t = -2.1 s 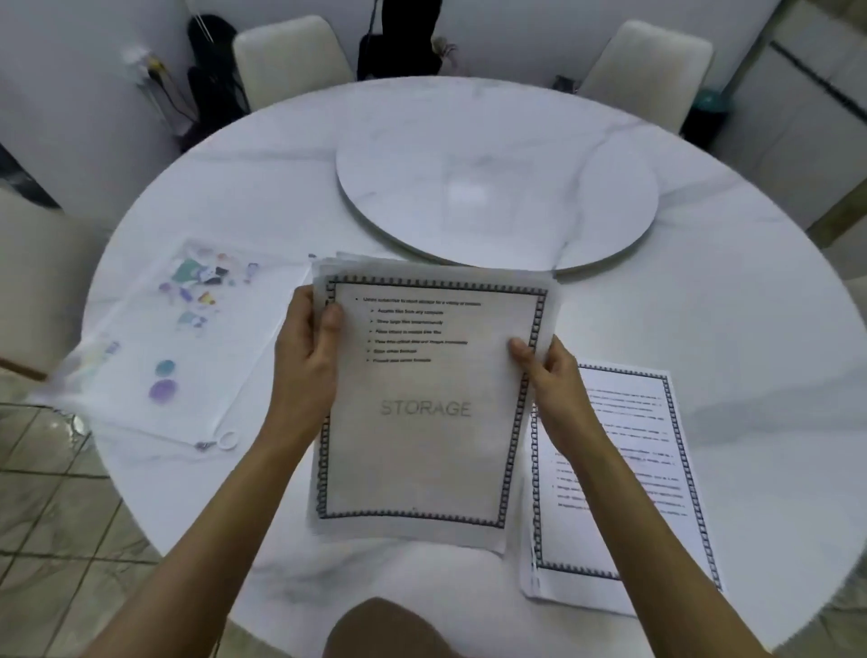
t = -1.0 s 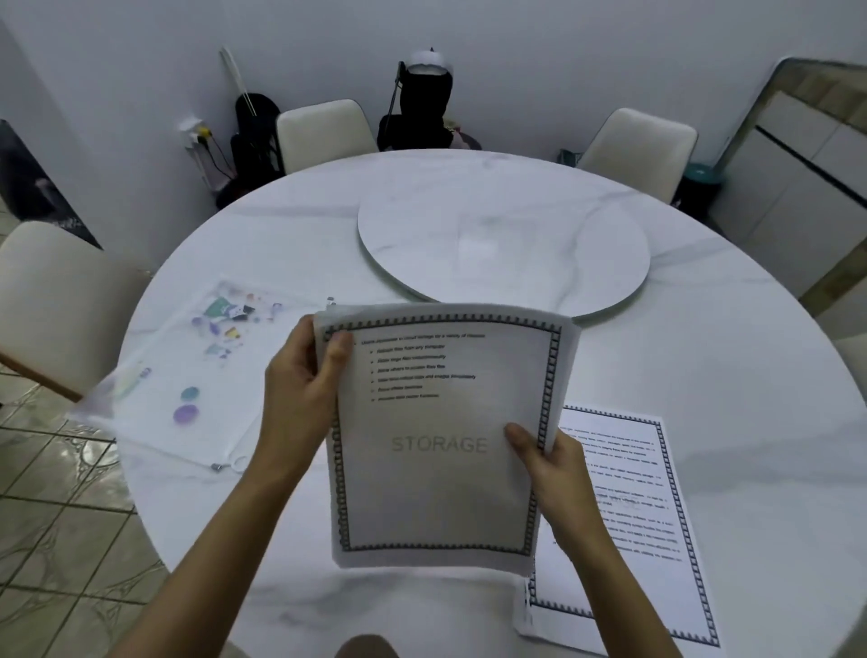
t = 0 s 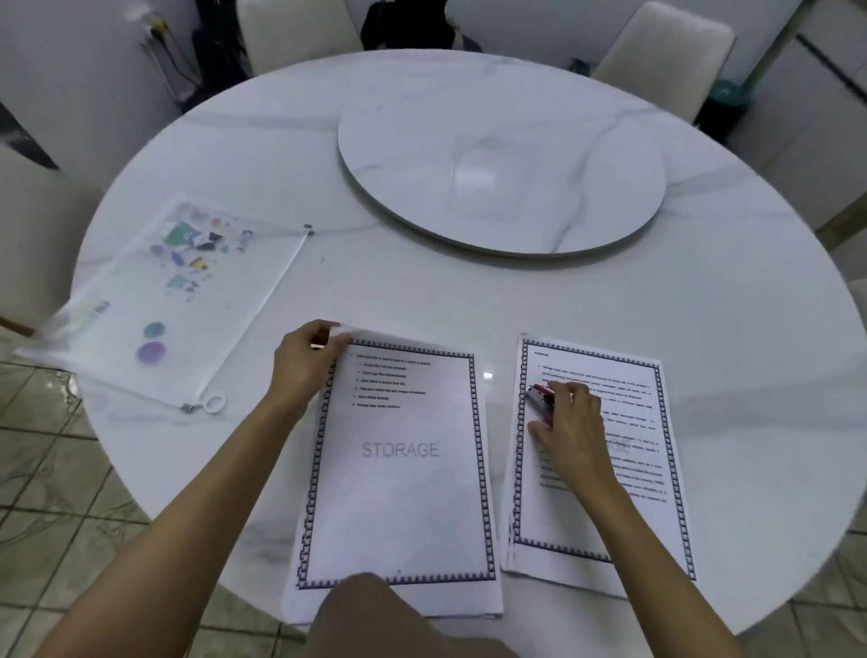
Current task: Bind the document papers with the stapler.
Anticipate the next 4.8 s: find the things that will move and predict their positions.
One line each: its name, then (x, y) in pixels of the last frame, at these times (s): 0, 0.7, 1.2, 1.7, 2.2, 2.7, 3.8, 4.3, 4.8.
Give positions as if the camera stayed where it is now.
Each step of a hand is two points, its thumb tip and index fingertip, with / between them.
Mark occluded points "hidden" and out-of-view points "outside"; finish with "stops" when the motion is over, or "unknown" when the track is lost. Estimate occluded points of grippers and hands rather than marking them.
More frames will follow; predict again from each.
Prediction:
paper stack with short bullet list and STORAGE watermark: (401, 461) (399, 464) (391, 466) (388, 468) (392, 481) (393, 483) (391, 488) (400, 485) (400, 485)
small red stapler: (542, 400) (417, 324) (379, 311) (369, 328) (371, 330) (369, 336) (368, 340) (380, 332) (378, 325)
left hand: (348, 328)/(347, 328) (360, 332)/(354, 335) (366, 335)/(361, 337) (365, 336)/(359, 337) (364, 359)/(359, 366) (367, 352)/(363, 361) (373, 361)/(360, 347) (359, 398)/(364, 401) (361, 398)/(364, 402)
right hand: (536, 425)/(552, 388) (409, 347)/(416, 320) (376, 326)/(377, 309) (369, 344)/(366, 321) (375, 343)/(371, 326) (373, 349)/(369, 331) (371, 369)/(369, 335) (386, 357)/(376, 328) (377, 346)/(380, 324)

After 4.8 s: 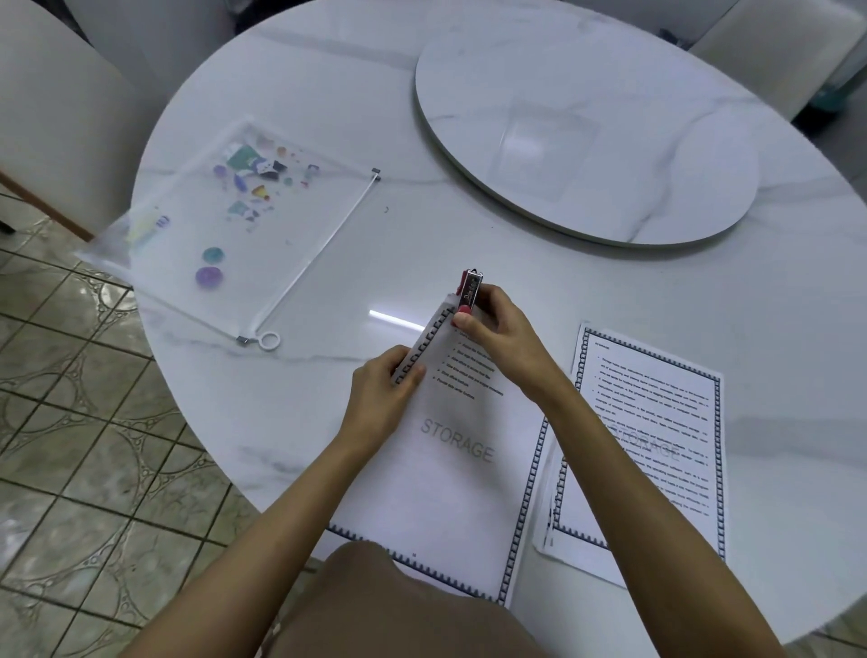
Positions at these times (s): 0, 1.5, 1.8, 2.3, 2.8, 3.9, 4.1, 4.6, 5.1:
paper stack with short bullet list and STORAGE watermark: (451, 454) (451, 453) (452, 453) (455, 440) (456, 453) (673, 403) (659, 423) (643, 432) (644, 434)
paper stack with dense printed text: (642, 450) (642, 450) (642, 450) (642, 450) (642, 450) (642, 450) (642, 450) (642, 450) (676, 588)
small red stapler: (467, 290) (466, 294) (467, 295) (479, 284) (545, 297) (855, 450) (835, 448) (789, 430) (797, 435)
left hand: (422, 361)/(425, 365) (420, 362)/(418, 373) (420, 359)/(423, 366) (430, 344)/(430, 350) (410, 386)/(410, 373) (608, 341)/(602, 333) (616, 366)/(611, 363) (602, 392)/(585, 372) (597, 397)/(569, 366)
right hand: (452, 312)/(455, 289) (447, 318)/(451, 299) (450, 321)/(455, 293) (460, 309)/(468, 283) (517, 317)/(531, 294) (816, 454)/(837, 438) (806, 457)/(824, 443) (773, 440)/(802, 425) (715, 465)/(726, 450)

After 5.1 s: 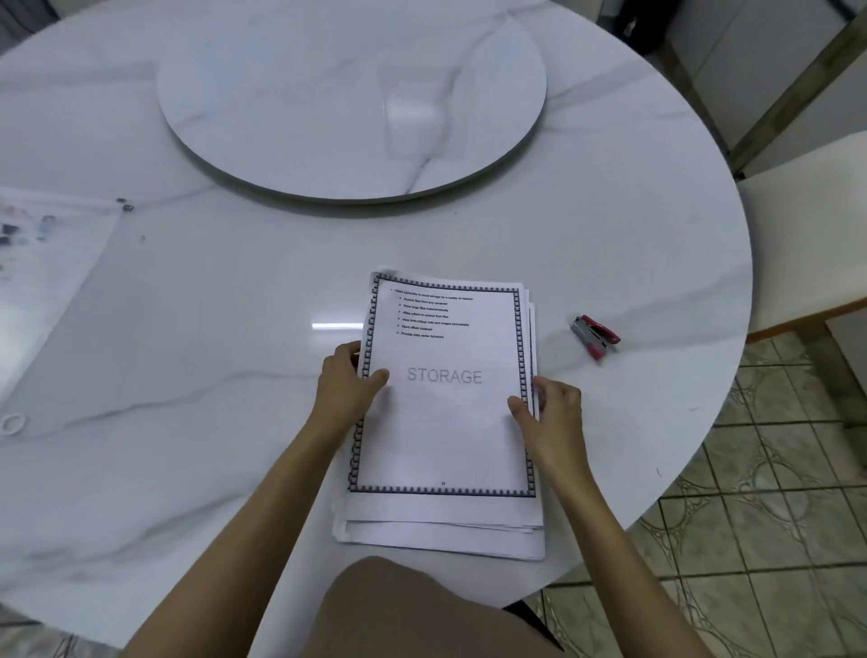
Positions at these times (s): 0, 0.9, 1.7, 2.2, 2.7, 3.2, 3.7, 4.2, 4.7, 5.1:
paper stack with short bullet list and STORAGE watermark: (444, 387) (325, 255) (335, 391) (395, 372) (481, 336) (442, 323) hidden hidden hidden hidden
paper stack with dense printed text: (454, 540) hidden hidden (311, 388) (234, 285) (357, 343) (358, 365) (365, 300) (367, 376) (358, 381)
left hand: (384, 367)/(360, 342) (224, 268)/(200, 254) (266, 388)/(277, 379) (241, 380)/(267, 388) (65, 291)/(93, 291) (227, 347)/(255, 333) (269, 365)/(274, 350) (255, 363)/(257, 330) (281, 408)/(278, 391) (259, 422)/(253, 400)
right hand: (515, 395)/(534, 375) (444, 286)/(446, 293) (413, 390)/(414, 388) (468, 388)/(456, 413) (539, 366)/(536, 352) (434, 356)/(418, 351) (403, 359)/(397, 360) (399, 366)/(408, 346) (432, 403)/(440, 382) (438, 401)/(442, 371)

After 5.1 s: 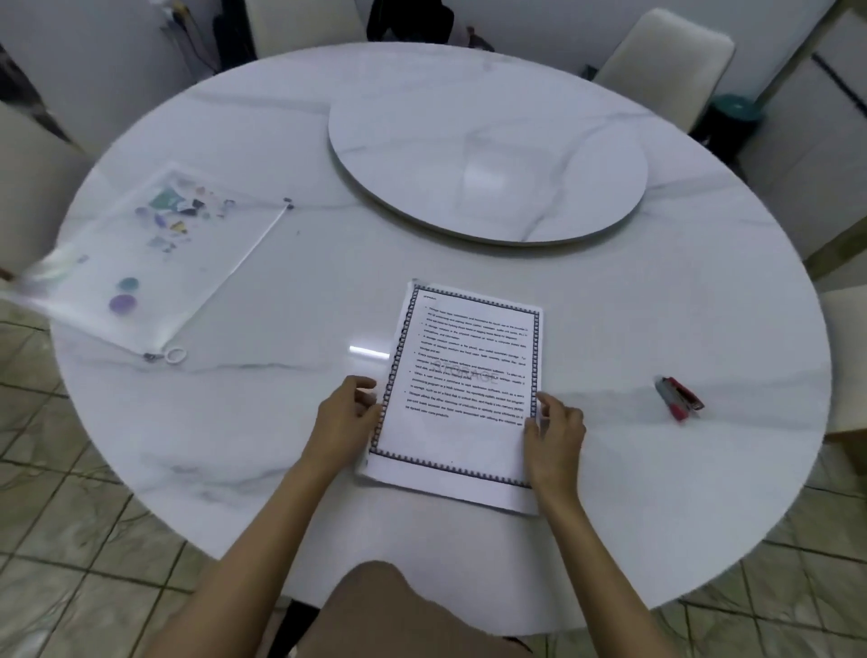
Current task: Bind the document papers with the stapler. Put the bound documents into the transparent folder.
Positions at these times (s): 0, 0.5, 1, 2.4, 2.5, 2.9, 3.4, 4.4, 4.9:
transparent zip folder with cartoon print: (149, 261) (149, 261) (126, 255) (225, 300) (235, 305) (203, 323) (205, 352) (179, 347) (187, 339)
left hand: (379, 401)/(374, 382) (249, 363)/(251, 348) (165, 366)/(162, 320) (209, 375)/(243, 365) (225, 350)/(254, 341) (281, 278)/(292, 265) (310, 311)/(306, 311) (264, 313)/(268, 312) (276, 325)/(279, 321)
right hand: (531, 422)/(537, 397) (452, 374)/(442, 359) (295, 341)/(280, 327) (316, 310)/(314, 299) (326, 306)/(322, 294) (290, 312)/(282, 300) (286, 352)/(282, 334) (373, 374)/(370, 373) (482, 410)/(547, 421)

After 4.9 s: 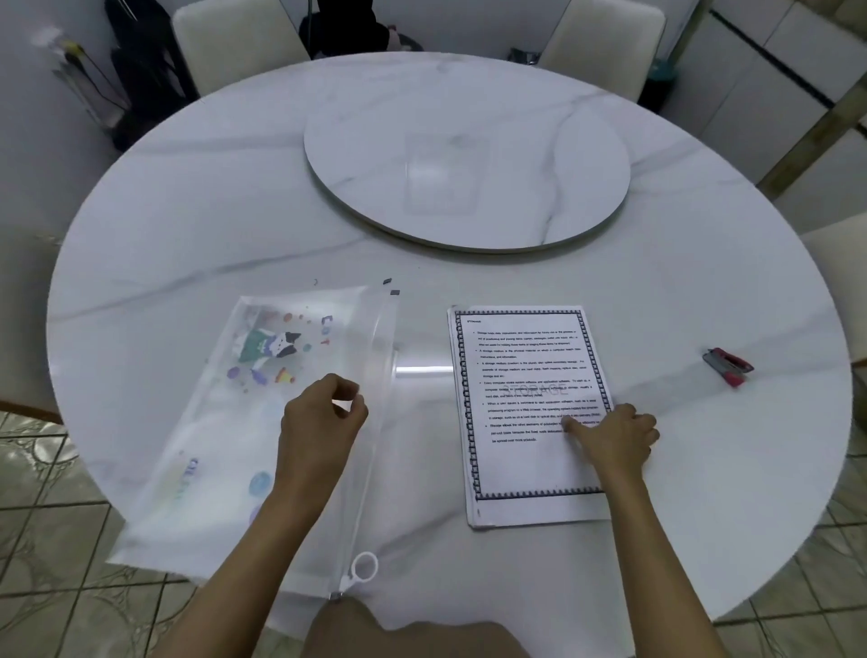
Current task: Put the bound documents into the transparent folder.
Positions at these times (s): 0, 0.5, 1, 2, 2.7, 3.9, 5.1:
paper stack with dense printed text: (534, 402) (535, 401) (535, 401) (537, 411) (524, 431) (556, 403) (497, 402)
transparent zip folder with cartoon print: (274, 437) (276, 430) (273, 432) (275, 424) (310, 432) (298, 408) (319, 408)
left hand: (358, 396)/(358, 390) (361, 398)/(361, 392) (359, 395)/(357, 389) (357, 381)/(357, 375) (395, 378)/(395, 372) (367, 354)/(369, 347) (401, 352)/(404, 349)
right hand: (561, 424)/(624, 419) (559, 421)/(624, 418) (554, 421)/(604, 413) (592, 389)/(579, 384) (569, 377)/(556, 376) (630, 377)/(616, 372) (560, 389)/(550, 385)

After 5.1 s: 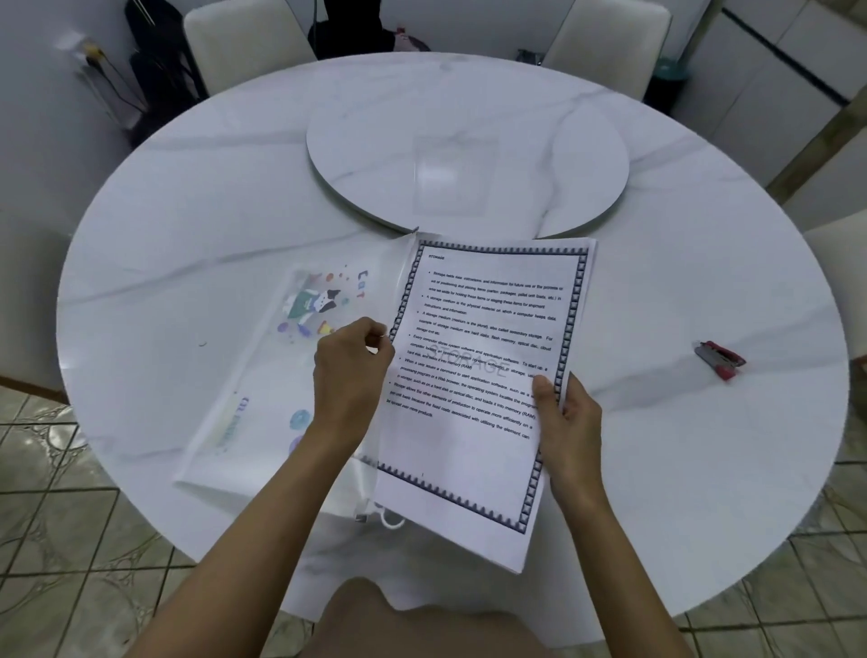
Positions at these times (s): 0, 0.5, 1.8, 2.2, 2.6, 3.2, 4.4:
paper stack with dense printed text: (471, 380) (466, 377) (389, 378) (383, 368) stops
transparent zip folder with cartoon print: (305, 387) (309, 381) (386, 393) (385, 386) (382, 389) (382, 370) (381, 362)
left hand: (385, 335)/(389, 333) (384, 339)/(387, 331) (468, 366)/(467, 356) (454, 446)/(463, 433) (417, 576)/(430, 517) (423, 519)/(431, 496) (441, 466)/(439, 464)
right hand: (538, 371)/(527, 367) (533, 365)/(520, 360) (508, 425)/(500, 415) (495, 478)/(489, 471) (484, 485)/(477, 476) (456, 501)/(459, 494) (466, 417)/(465, 431)

